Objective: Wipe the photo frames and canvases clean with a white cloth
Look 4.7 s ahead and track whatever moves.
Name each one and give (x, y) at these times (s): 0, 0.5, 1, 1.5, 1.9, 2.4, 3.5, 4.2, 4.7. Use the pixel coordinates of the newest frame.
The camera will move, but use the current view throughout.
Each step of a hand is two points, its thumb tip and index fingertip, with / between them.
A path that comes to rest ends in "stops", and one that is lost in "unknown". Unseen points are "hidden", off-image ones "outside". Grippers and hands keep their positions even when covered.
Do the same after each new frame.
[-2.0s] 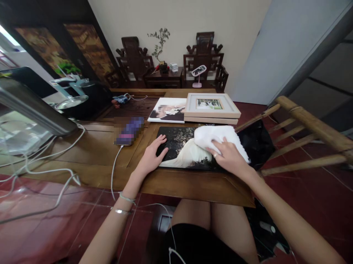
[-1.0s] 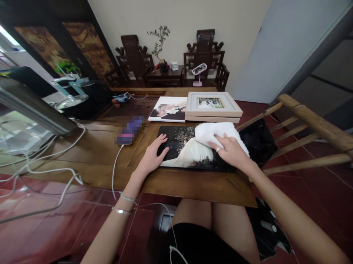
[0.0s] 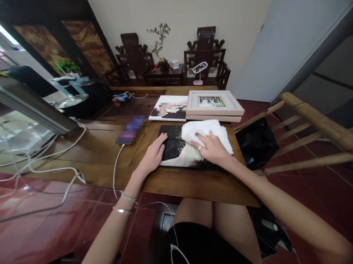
white cloth: (207, 136) (201, 141) (195, 139) (194, 139) (190, 136) (212, 136) (181, 122) (223, 129) (224, 154)
right hand: (194, 142)/(191, 141) (190, 151)/(186, 150) (184, 151)/(178, 146) (183, 150)/(178, 145) (179, 147)/(174, 143) (202, 141)/(202, 146) (172, 125)/(170, 124) (216, 135)/(214, 136) (220, 167)/(216, 166)

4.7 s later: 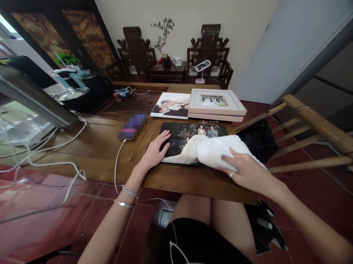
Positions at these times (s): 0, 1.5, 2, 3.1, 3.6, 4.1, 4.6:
white cloth: (226, 153) (221, 127) (228, 167) (210, 157) (206, 129) (199, 150) (194, 133)
right hand: (222, 166)/(217, 164) (214, 127)/(213, 128) (228, 182)/(221, 182) (204, 171)/(194, 167) (193, 134)/(190, 130) (189, 162)/(185, 159) (181, 140)/(178, 138)

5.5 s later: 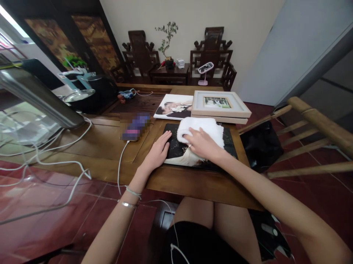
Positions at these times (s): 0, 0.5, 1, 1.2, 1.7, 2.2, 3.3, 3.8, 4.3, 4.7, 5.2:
white cloth: (201, 132) (192, 153) (199, 128) (181, 124) (225, 130) (261, 148) (236, 171) (225, 129) (232, 161) (223, 148) (215, 136)
right hand: (190, 142)/(184, 138) (196, 171)/(188, 173) (188, 126)/(188, 128) (170, 125)/(170, 124) (216, 130)/(217, 134) (259, 161)/(260, 159) (248, 193)/(219, 187) (231, 142)/(216, 135) (244, 182)/(219, 175) (234, 166)/(211, 158) (219, 150)/(202, 142)

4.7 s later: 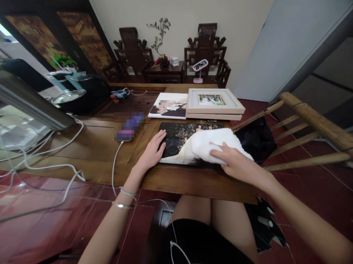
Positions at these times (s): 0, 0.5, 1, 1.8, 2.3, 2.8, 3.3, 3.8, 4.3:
white cloth: (218, 145) (210, 133) (206, 149) (197, 166) (194, 125) (192, 159) (184, 139) (204, 134) (182, 123)
right hand: (228, 162)/(206, 156) (214, 147)/(197, 140) (215, 168)/(191, 160) (200, 185)/(177, 180) (194, 135)/(178, 130) (197, 177)/(176, 173) (181, 152)/(166, 150) (211, 148)/(193, 143) (179, 132)/(167, 130)

